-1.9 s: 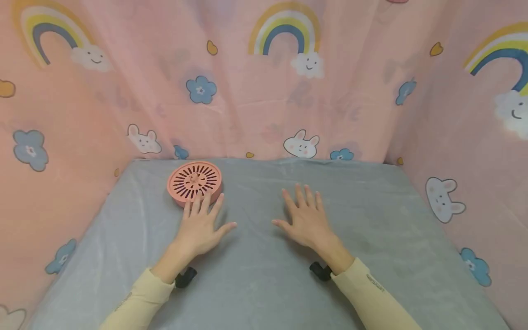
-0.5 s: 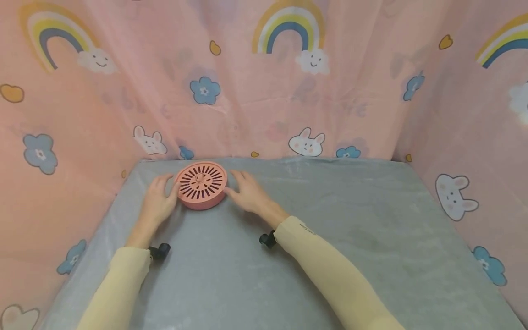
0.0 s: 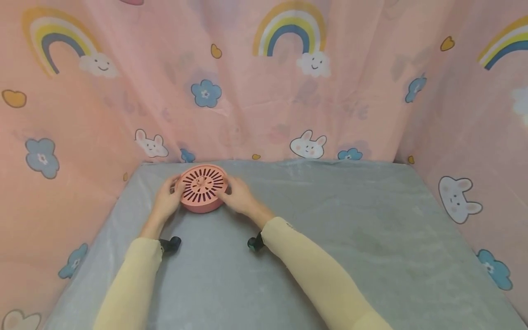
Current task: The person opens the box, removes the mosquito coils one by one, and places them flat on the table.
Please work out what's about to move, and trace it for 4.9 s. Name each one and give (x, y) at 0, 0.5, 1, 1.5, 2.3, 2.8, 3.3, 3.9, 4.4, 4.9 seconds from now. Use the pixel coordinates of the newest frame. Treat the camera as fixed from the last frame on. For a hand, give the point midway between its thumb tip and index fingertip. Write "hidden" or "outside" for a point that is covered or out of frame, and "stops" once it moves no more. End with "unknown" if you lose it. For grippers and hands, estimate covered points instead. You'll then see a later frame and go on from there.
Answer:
round pink box base: (203, 192) (203, 193) (210, 193) (224, 194) (254, 196) (274, 197) (280, 202) stops
pink slotted lid: (202, 184) (202, 184) (209, 184) (223, 184) (254, 187) (274, 188) (280, 194) stops
left hand: (190, 178) (193, 180) (201, 180) (214, 181) (244, 185) (264, 187) (270, 191) (271, 193) stops
right hand: (228, 182) (228, 183) (235, 181) (250, 181) (280, 183) (300, 185) (306, 190) (306, 189) (302, 185) (287, 187)

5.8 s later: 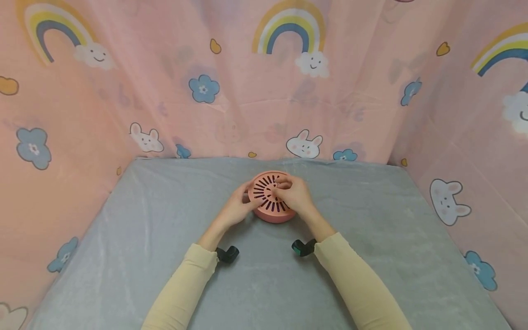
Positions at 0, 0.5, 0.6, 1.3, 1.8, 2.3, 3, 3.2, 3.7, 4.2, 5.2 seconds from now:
pink slotted lid: (274, 193) (274, 192) (276, 192) (297, 188) (315, 179) (316, 176) (312, 181) stops
right hand: (281, 184) (283, 184) (284, 183) (306, 179) (325, 170) (325, 168) (322, 173) (325, 172) (321, 168) (303, 168) (276, 182)

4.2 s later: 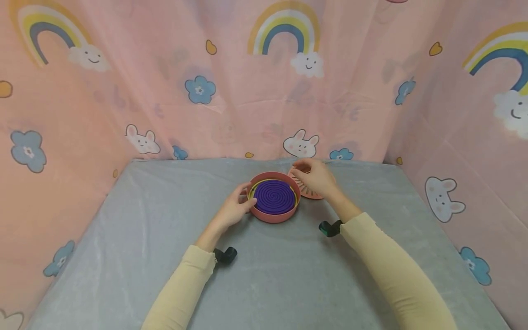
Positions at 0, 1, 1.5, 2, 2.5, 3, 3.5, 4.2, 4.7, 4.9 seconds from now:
purple mosquito coil: (274, 196) (274, 196) (274, 196) (274, 196) (275, 196) (276, 195) (279, 191) (302, 183) (325, 185) (334, 187)
right hand: (299, 168) (273, 182) (271, 185) (272, 185) (276, 183) (279, 181) (284, 175) (308, 167) (333, 168) (342, 170)

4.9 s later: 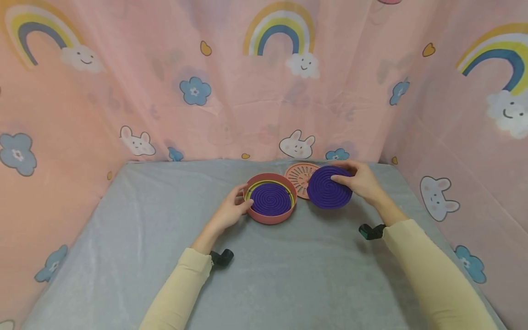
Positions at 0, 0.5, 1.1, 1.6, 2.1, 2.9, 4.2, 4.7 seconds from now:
purple mosquito coil: (330, 187) (349, 189) (353, 193) (353, 197) stops
right hand: (338, 170) (359, 173) (364, 178) (363, 184) (365, 182) (341, 170) (280, 181) (271, 183)

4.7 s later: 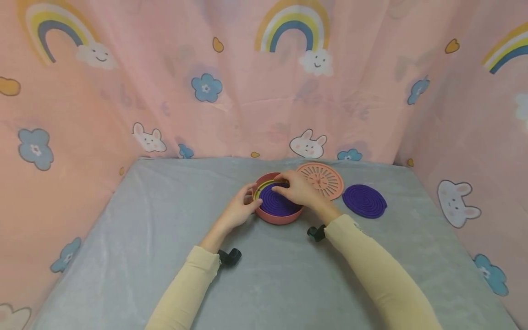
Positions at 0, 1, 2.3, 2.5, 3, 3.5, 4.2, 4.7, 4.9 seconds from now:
purple mosquito coil: (280, 200) (279, 199) (282, 197) (282, 196) (287, 192) (297, 193) (323, 198) (344, 202) (353, 203)
right hand: (280, 183) (279, 186) (286, 181) (287, 179) (294, 175) (304, 174) (331, 178) (354, 183) (363, 183)

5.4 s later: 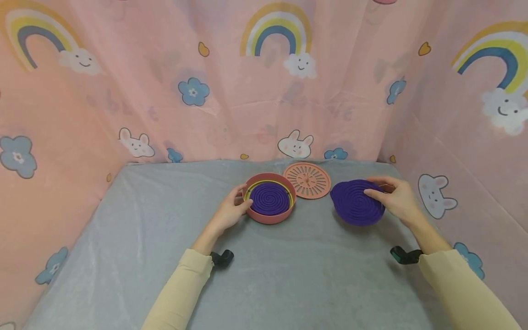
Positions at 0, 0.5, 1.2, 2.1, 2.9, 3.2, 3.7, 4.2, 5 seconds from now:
purple mosquito coil: (360, 203) (378, 207) (392, 218) (389, 222) stops
right hand: (372, 184) (392, 191) (405, 201) (396, 199) (351, 186) (337, 182) (311, 181) (292, 180) (268, 182)

